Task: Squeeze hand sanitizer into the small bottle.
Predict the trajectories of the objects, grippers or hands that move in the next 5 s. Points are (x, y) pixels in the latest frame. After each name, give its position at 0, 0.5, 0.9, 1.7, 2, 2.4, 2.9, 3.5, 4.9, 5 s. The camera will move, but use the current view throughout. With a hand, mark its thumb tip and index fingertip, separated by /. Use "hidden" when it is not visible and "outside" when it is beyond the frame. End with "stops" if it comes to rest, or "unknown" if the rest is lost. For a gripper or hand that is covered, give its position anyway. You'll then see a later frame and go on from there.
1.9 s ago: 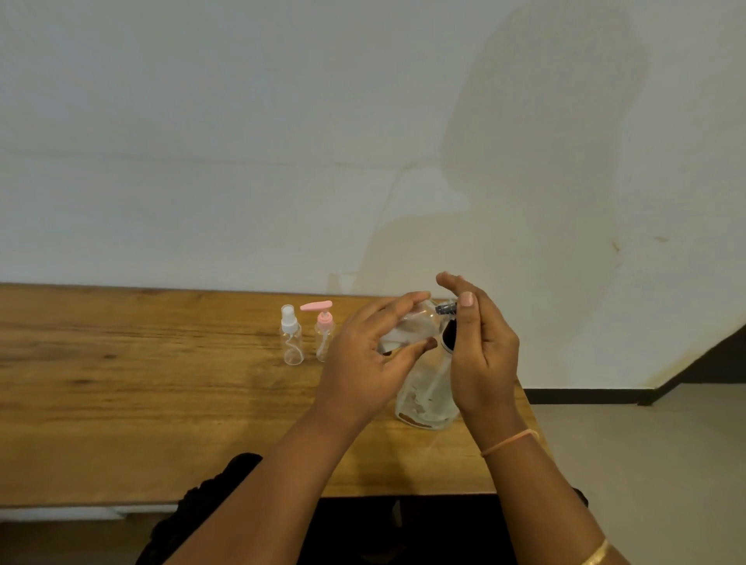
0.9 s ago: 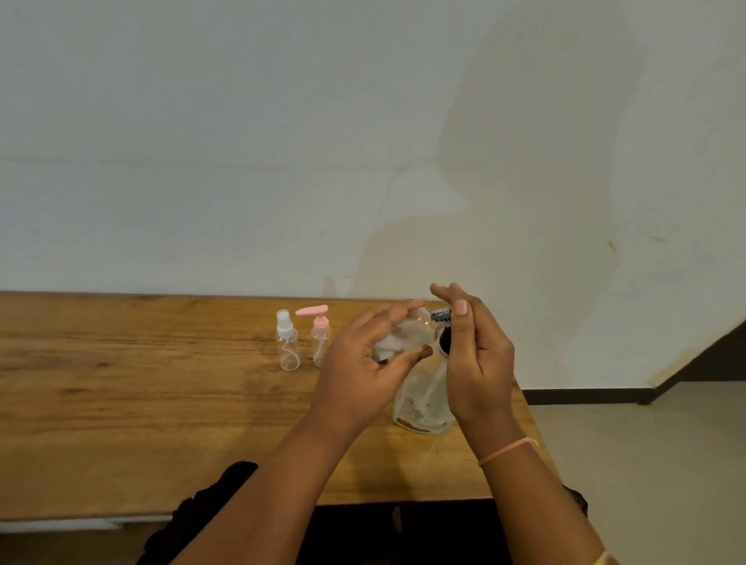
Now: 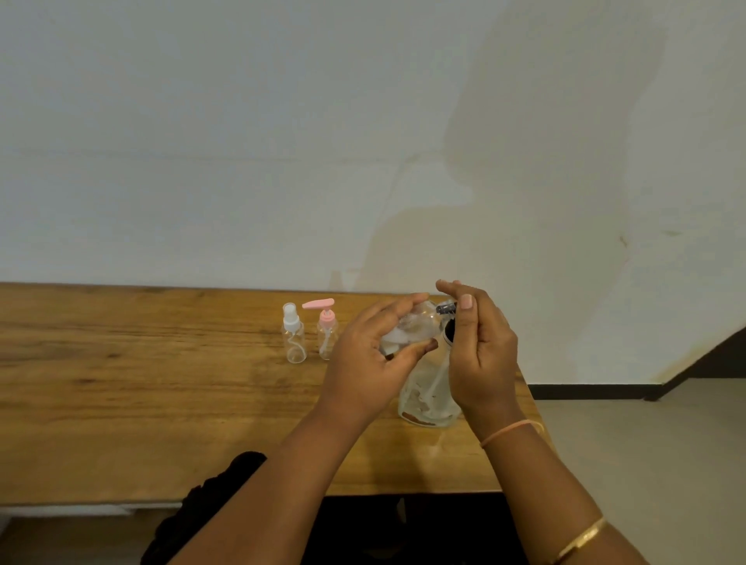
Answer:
right hand: (468, 296)/(441, 280) (474, 297)/(448, 275) (474, 289)/(449, 265) (468, 291)/(441, 273) (473, 285)/(449, 264) (475, 285)/(447, 263) (479, 285)/(450, 264) (475, 288)/(450, 264) (470, 294)/(440, 279) (473, 293)/(442, 277)

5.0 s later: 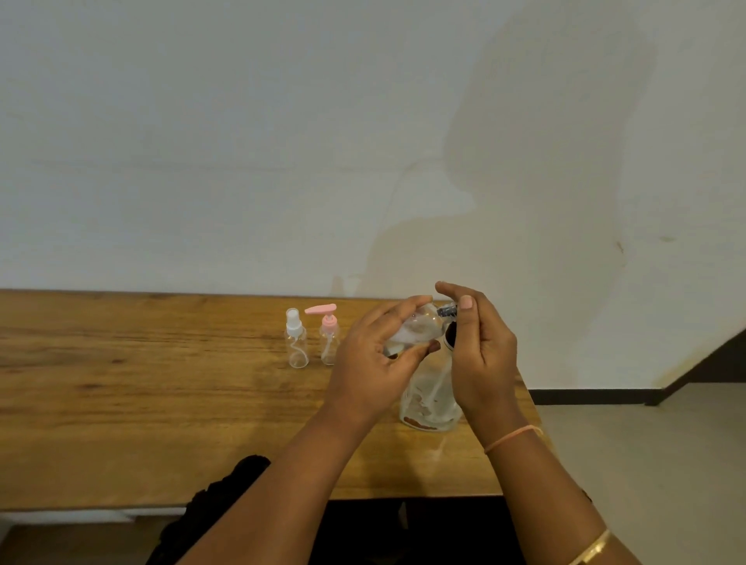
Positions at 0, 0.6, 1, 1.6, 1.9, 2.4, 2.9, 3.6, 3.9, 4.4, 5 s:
right hand: (472, 297)/(442, 281) (478, 294)/(448, 274) (471, 296)/(442, 280) (466, 292)/(444, 273) (467, 288)/(458, 261) (471, 287)/(443, 284) (477, 289)/(447, 278) (472, 293)/(444, 283) (476, 288)/(449, 276) stops

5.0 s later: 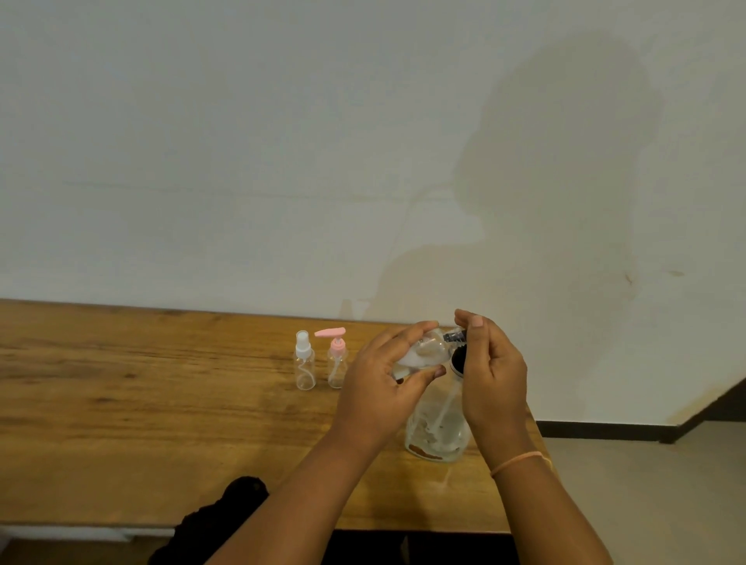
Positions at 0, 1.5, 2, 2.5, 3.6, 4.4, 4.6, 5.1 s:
right hand: (480, 318)/(456, 310) (478, 310)/(455, 305) (476, 310)/(454, 298) (478, 311)/(451, 302) (475, 312)/(455, 299) (473, 315)/(440, 324) (477, 310)/(445, 316) (475, 308)/(441, 311)

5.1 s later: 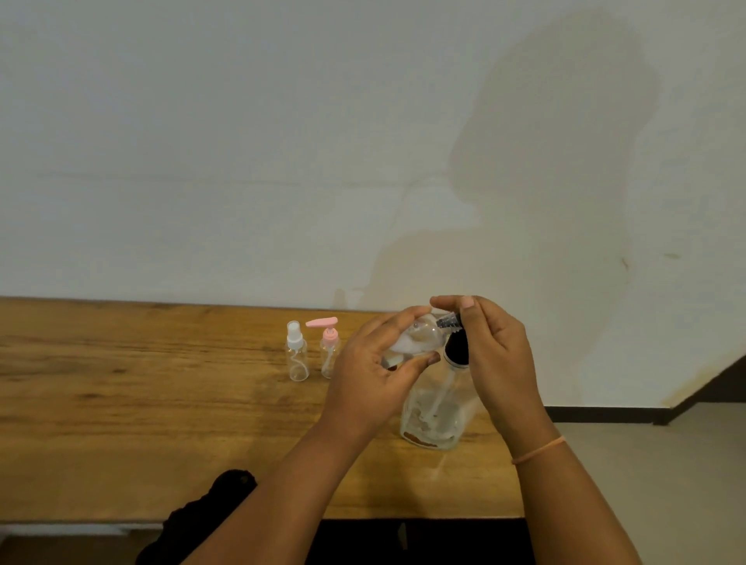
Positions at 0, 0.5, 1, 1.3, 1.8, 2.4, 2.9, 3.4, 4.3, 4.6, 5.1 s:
right hand: (469, 297)/(435, 300) (473, 301)/(439, 299) (470, 298)/(441, 291) (466, 305)/(437, 301) (471, 311)/(442, 301) (469, 309)/(440, 300) (469, 309)/(438, 299) (471, 305)/(444, 295) (473, 304)/(449, 293) (472, 299)/(449, 288) (473, 304)/(448, 294)

